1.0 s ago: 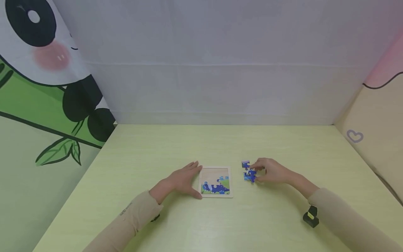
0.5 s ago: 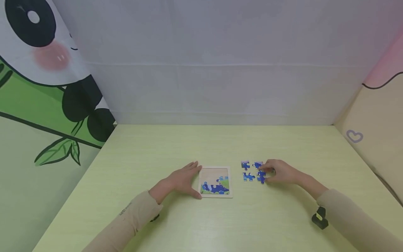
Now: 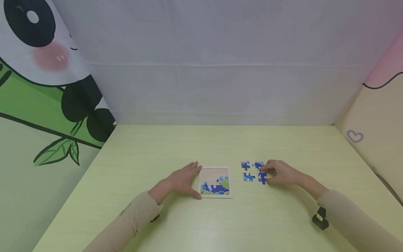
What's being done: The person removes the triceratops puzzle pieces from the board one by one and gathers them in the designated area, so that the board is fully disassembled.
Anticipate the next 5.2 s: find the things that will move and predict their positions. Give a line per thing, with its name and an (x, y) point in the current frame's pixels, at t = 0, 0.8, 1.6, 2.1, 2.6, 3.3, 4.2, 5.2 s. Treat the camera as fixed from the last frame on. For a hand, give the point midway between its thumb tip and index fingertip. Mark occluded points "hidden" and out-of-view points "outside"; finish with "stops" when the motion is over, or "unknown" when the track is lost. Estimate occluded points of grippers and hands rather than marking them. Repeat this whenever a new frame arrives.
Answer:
green and light blue puzzle piece: (224, 181) (224, 181) (223, 183) (224, 182) (223, 183) (223, 183) (256, 178) (275, 185)
right hand: (257, 175) (253, 172) (216, 182) (215, 184) (215, 183) (216, 183) (249, 179) (267, 184)

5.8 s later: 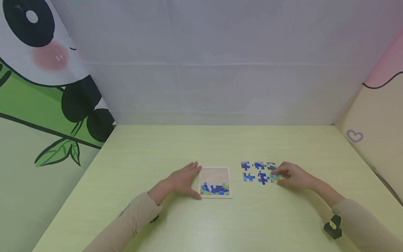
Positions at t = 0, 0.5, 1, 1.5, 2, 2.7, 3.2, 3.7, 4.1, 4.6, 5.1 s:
green corner puzzle piece with blue patch: (205, 189) (205, 189) (205, 189) (205, 189) (205, 188) (205, 188) (205, 188) (205, 188) (207, 185) (224, 181) (242, 186)
right hand: (268, 178) (259, 172) (233, 172) (209, 178) (201, 186) (201, 187) (201, 184) (200, 183) (202, 180) (219, 176) (238, 180)

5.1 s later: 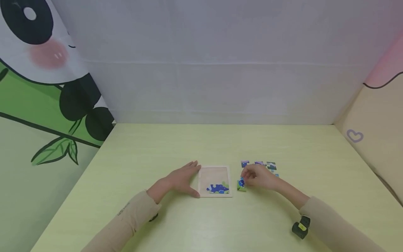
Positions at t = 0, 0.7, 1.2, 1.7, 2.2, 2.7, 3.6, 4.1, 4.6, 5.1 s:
green corner puzzle piece with blue patch: (242, 185) (250, 189) stops
right hand: (238, 179) (244, 183) (244, 184) (243, 182) (226, 179) (212, 184) (211, 188) (211, 187) (211, 186) (214, 183)

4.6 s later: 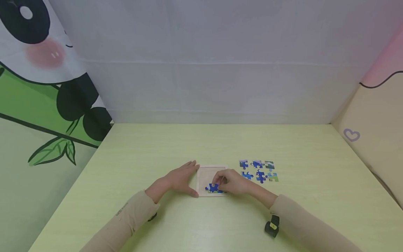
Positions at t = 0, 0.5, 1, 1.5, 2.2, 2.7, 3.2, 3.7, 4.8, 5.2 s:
dark blue edge puzzle piece: (213, 188) (215, 186) (238, 180) (260, 183) (263, 187) stops
right hand: (209, 186) (213, 183) (236, 178) (257, 181) (260, 185) (259, 185) (259, 185) (250, 179) (218, 187) (218, 186)

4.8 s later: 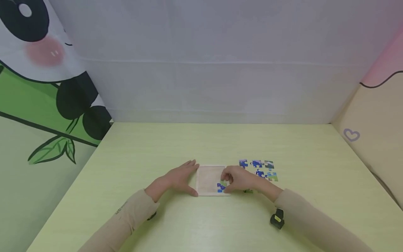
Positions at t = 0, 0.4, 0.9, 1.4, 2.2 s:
blue and green corner puzzle piece: (222, 187) (222, 187) (222, 186) (237, 180) hidden
right hand: (217, 186) (217, 186) (218, 184) (232, 177) unknown

